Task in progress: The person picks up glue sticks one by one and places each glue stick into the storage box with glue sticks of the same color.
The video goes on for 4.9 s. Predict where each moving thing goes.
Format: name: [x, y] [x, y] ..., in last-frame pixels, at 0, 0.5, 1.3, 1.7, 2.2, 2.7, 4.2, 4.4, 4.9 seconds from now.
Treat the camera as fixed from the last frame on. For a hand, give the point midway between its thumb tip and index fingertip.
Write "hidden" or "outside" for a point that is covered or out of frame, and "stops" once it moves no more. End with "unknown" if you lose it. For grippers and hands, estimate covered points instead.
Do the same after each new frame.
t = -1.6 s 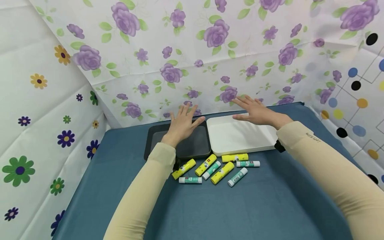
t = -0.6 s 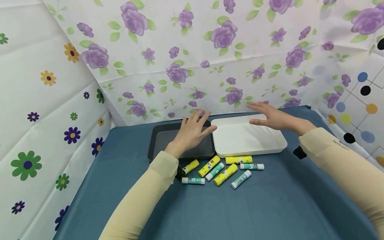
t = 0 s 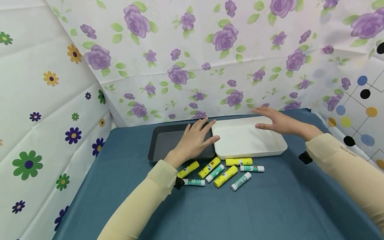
right hand: [250, 119] [257, 119] [263, 119] [266, 118] [269, 119] [272, 120] [272, 126] stops

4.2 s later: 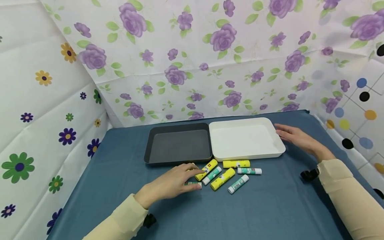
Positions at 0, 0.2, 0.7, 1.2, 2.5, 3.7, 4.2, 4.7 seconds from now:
green and white glue stick: [191, 184] [191, 184] [191, 184] [191, 184] [194, 184] [195, 183] [196, 177] [194, 162]
left hand: [201, 178] [200, 180] [198, 182] [197, 182] [193, 185] [194, 183] [194, 175] [191, 162]

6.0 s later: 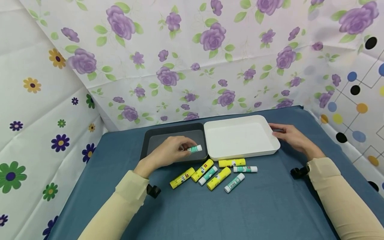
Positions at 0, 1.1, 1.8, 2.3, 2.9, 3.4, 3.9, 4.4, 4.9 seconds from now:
green and white glue stick: [192, 149] [208, 132] [216, 125] [220, 122] [226, 120] [226, 121] [226, 124] [224, 125] [225, 128]
left hand: [192, 149] [208, 130] [215, 124] [218, 120] [224, 119] [225, 119] [225, 122] [224, 125] [223, 128]

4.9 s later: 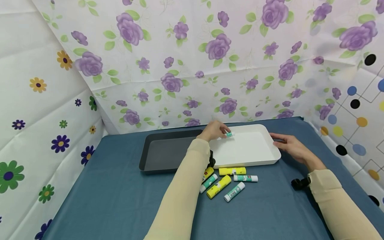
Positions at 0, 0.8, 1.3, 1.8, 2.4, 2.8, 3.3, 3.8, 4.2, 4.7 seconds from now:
left hand: [225, 135] [224, 137] [223, 136] [222, 130] [221, 128] [218, 138] [213, 154] [206, 159] [196, 166] [185, 174]

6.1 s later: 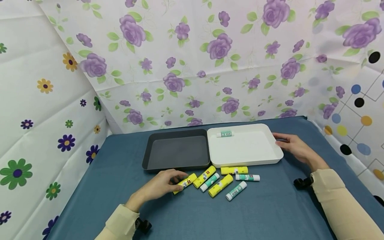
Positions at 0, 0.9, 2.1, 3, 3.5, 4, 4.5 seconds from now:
yellow glue stick: [185, 183] [185, 183] [182, 172] [180, 168] [180, 166] [180, 162] [179, 157]
left hand: [184, 180] [185, 181] [180, 170] [179, 166] [179, 164] [178, 161] [177, 156]

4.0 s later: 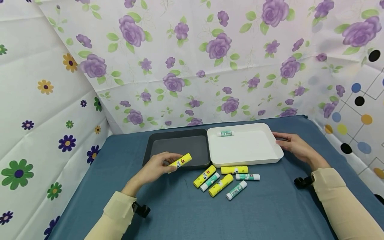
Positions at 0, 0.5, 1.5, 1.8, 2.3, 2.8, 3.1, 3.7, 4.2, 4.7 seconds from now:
yellow glue stick: [180, 162] [179, 156] [180, 146] [180, 144] [179, 140] [180, 140] [180, 139] [182, 139] stops
left hand: [178, 161] [177, 155] [178, 145] [178, 142] [178, 139] [178, 139] [178, 138] [179, 137] stops

